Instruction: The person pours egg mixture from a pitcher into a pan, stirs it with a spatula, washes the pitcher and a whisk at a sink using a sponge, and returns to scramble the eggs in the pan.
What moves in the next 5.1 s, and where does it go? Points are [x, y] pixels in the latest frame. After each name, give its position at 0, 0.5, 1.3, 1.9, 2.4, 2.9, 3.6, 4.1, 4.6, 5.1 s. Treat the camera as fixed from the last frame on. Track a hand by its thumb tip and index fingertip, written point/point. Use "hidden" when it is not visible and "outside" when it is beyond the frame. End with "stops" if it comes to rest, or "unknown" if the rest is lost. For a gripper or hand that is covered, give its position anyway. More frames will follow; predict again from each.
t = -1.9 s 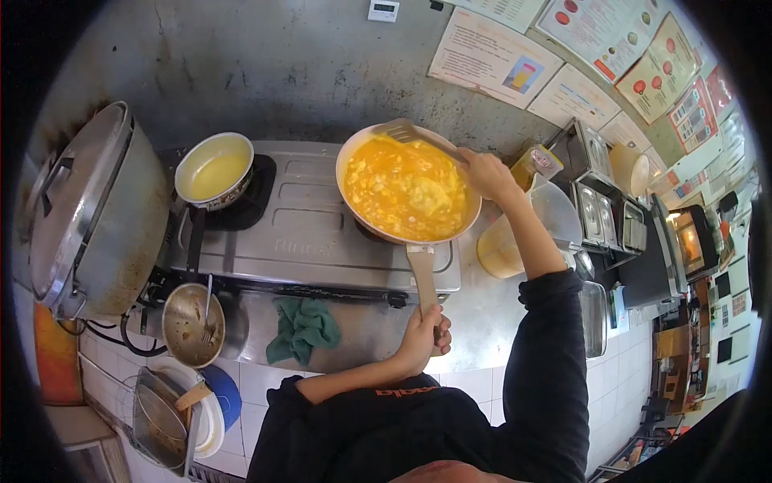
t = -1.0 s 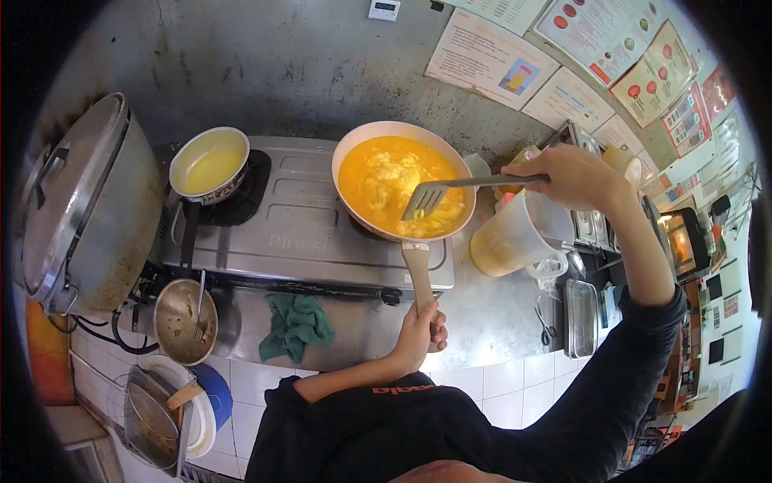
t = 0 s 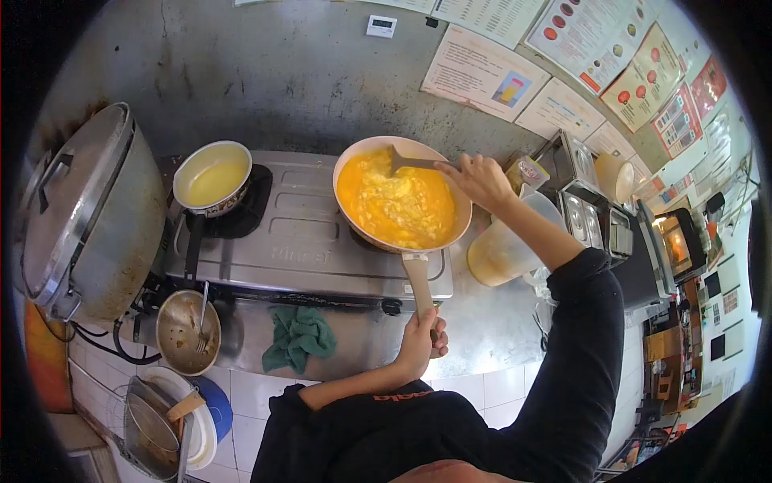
grey slotted spatula: [422, 163] [460, 218] [440, 173] [467, 197] [408, 213] [409, 171] [433, 228] [432, 242] stops
clear plastic pitcher: [511, 242] [511, 242] [511, 242] [511, 242] [511, 242] [511, 242] [511, 242] [511, 242] [511, 242] [508, 325]
metal whisk: hidden hidden hidden hidden [544, 249] [544, 249] [544, 249] [544, 249] [544, 249] [523, 357]
left hand: [433, 309]/[437, 315] [390, 430]/[402, 423] [399, 433]/[430, 419] [418, 435]/[457, 415] [409, 434]/[456, 398] [413, 367]/[425, 360] [433, 300]/[441, 306] [418, 326]/[431, 325] [589, 398]/[591, 381] outside
right hand: [461, 174]/[441, 163] [524, 221]/[509, 207] [474, 188]/[464, 180] [524, 198]/[509, 187] [453, 241]/[441, 217] [431, 194]/[433, 195] [466, 273]/[465, 239] [555, 300]/[544, 306] [565, 271]/[554, 278] [588, 318]/[581, 322]

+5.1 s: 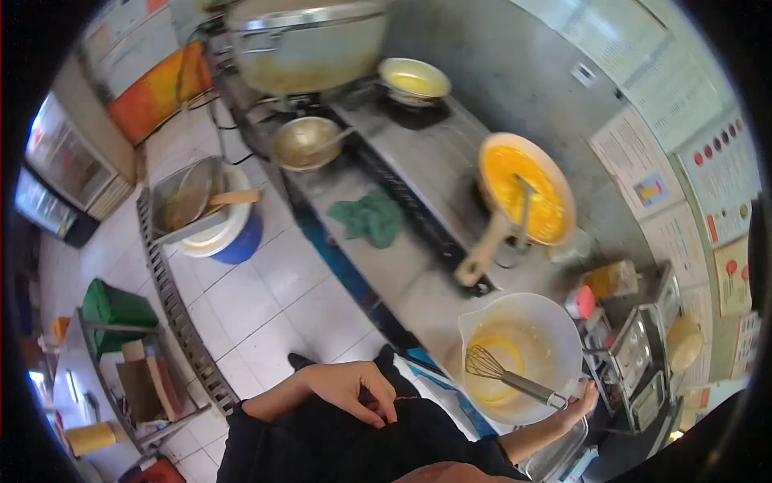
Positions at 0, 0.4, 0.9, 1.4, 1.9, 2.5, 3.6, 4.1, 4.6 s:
clear plastic pitcher: [519, 359] [304, 273] [121, 209] [78, 207] [53, 214] [34, 240] [28, 230] hidden hidden
metal whisk: [513, 379] [290, 303] [105, 219] [68, 223] [45, 225] [29, 247] hidden hidden hidden
left hand: [381, 425]/[395, 422] [137, 375]/[142, 368] [117, 351]/[120, 355] [105, 314]/[108, 319] [74, 278]/[76, 282] [35, 274]/[36, 277] unknown
right hand: [592, 386]/[582, 388] [304, 267]/[302, 281] [92, 187]/[95, 195] [63, 183]/[64, 187] [42, 197]/[44, 197] unknown

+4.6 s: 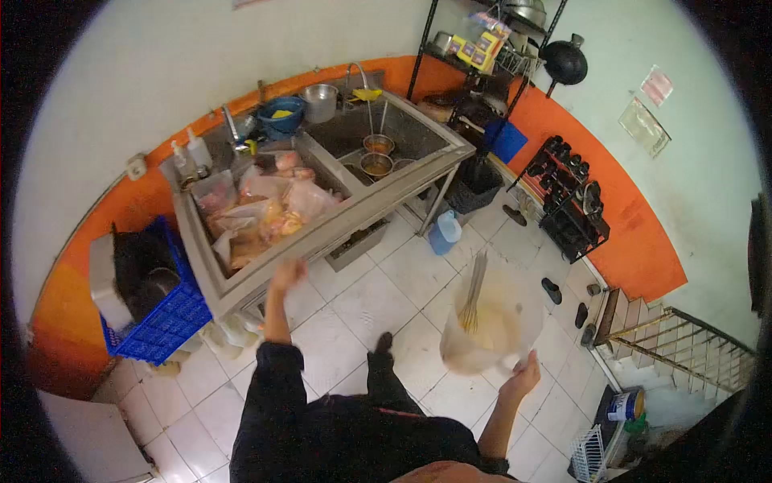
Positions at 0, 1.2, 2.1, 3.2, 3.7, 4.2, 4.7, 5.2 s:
clear plastic pitcher: [489, 320] [366, 110] [369, 119] [365, 121] [362, 123] [361, 125] [371, 114] [371, 114]
metal whisk: [474, 293] [350, 116] [362, 126] [363, 128] [360, 130] [359, 131] [375, 134] [366, 169]
left hand: [296, 268]/[302, 271] [375, 125]/[372, 130] [383, 138]/[380, 141] [380, 146]/[381, 143] [377, 145]/[375, 147] [375, 152]/[373, 153] [358, 122]/[361, 127] [368, 175]/[362, 176]
right hand: [533, 351]/[524, 366] [378, 132]/[382, 137] [366, 103]/[363, 106] [348, 92]/[349, 90] [358, 84]/[359, 83] stops

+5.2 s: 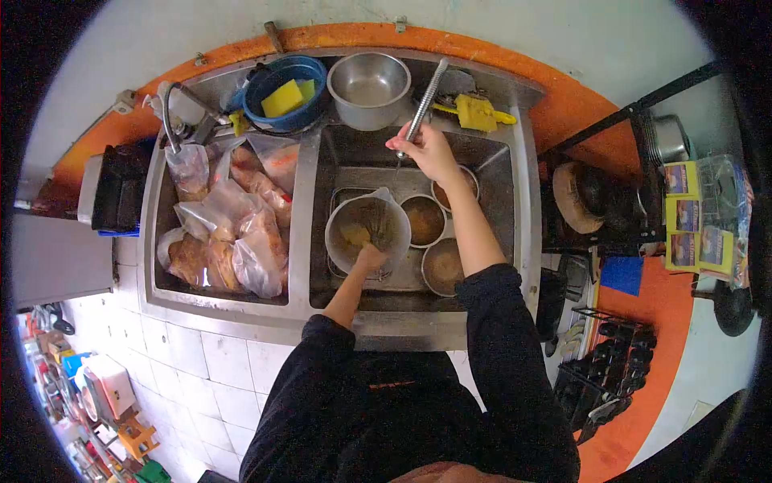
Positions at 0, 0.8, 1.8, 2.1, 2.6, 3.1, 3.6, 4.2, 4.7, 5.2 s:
clear plastic pitcher: [367, 235] [367, 235] [365, 233] [374, 200] [411, 241] [457, 219] [399, 228] [405, 228] [352, 218] [310, 249]
metal whisk: [375, 242] [361, 253] [419, 255] [374, 224] stops
flexible metal faucet spout: [425, 105] [429, 104] [429, 104] [429, 104] [429, 104] [436, 91] [421, 91] [405, 83] [412, 97] [412, 97]
left hand: [376, 247]/[370, 240] [362, 293]/[360, 274] [365, 270]/[345, 271] [380, 233]/[374, 234] [403, 175]/[405, 172] [431, 138]/[427, 106] [403, 133]/[401, 114] [376, 130]/[364, 112] [386, 219]/[377, 217] [345, 265]/[338, 255]
right hand: [397, 141]/[401, 137] [389, 177]/[406, 161] [425, 247]/[432, 227] [400, 256]/[395, 251] [387, 210]/[399, 212] [372, 255]/[377, 252] [422, 197]/[423, 215] [412, 218]/[404, 228] [290, 142]/[293, 141] [278, 98]/[278, 95]

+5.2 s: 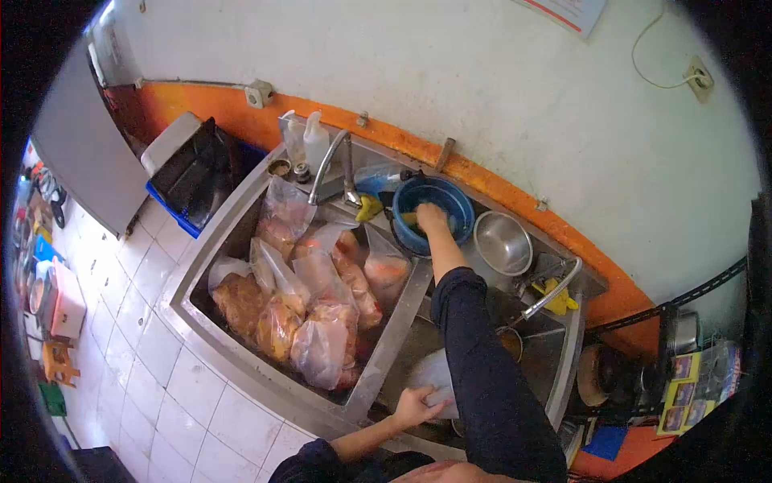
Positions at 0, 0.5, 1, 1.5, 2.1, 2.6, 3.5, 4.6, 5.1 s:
clear plastic pitcher: [434, 384] [467, 378] [479, 415] [475, 415] [481, 419] [465, 415] [456, 417] [456, 417] [468, 404]
yellow sponge: [413, 219] [474, 371] [464, 405] [481, 417] [493, 400] [459, 400] [436, 414] hidden [470, 388]
left hand: [447, 402]/[439, 391] [442, 398]/[432, 372] [457, 435]/[470, 409] [458, 440]/[475, 413] [451, 449]/[469, 416] [451, 454]/[469, 420] [460, 456]/[468, 422] [457, 458]/[468, 424] [463, 434]/[471, 398]
right hand: [423, 215]/[421, 212] [470, 364]/[472, 357] [448, 429]/[447, 419] [481, 425]/[477, 418] [494, 396]/[492, 394] [479, 395]/[463, 396] [451, 418]/[437, 412] [452, 412]/[451, 406] [485, 372]/[467, 372]

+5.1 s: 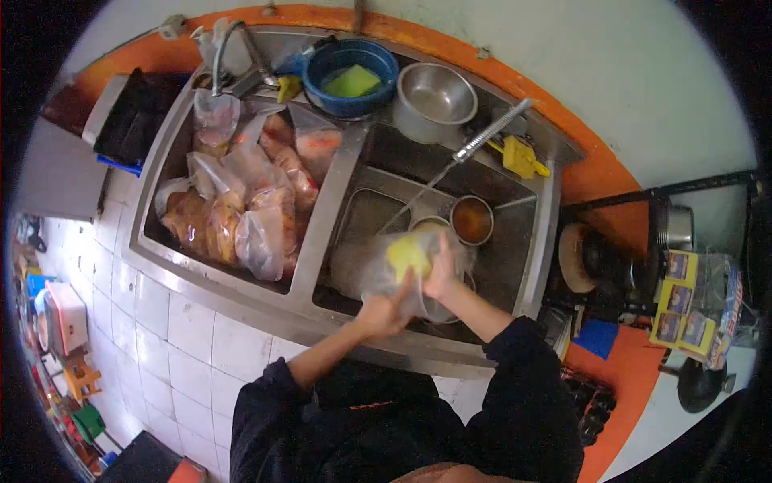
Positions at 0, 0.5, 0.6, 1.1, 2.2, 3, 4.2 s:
clear plastic pitcher: [398, 273] [427, 196] [416, 194] [412, 205] [417, 255] stops
metal whisk: [398, 236] [398, 236] [398, 236] [400, 291] [376, 250] [388, 238] [375, 229]
yellow sponge: [409, 256] [444, 216] [442, 238] [401, 283] [390, 194] [455, 210] [355, 66]
left hand: [410, 314]/[409, 267] [409, 199]/[391, 174] [393, 198]/[375, 179] [371, 225]/[362, 204] [383, 234]/[384, 256] [389, 252]/[375, 278] [382, 239]/[383, 250]
right hand: [424, 235]/[404, 237] [435, 215]/[444, 209] [426, 242]/[433, 240] [393, 282]/[395, 287] [401, 192]/[403, 184] [475, 197]/[458, 194] [396, 163]/[401, 165]

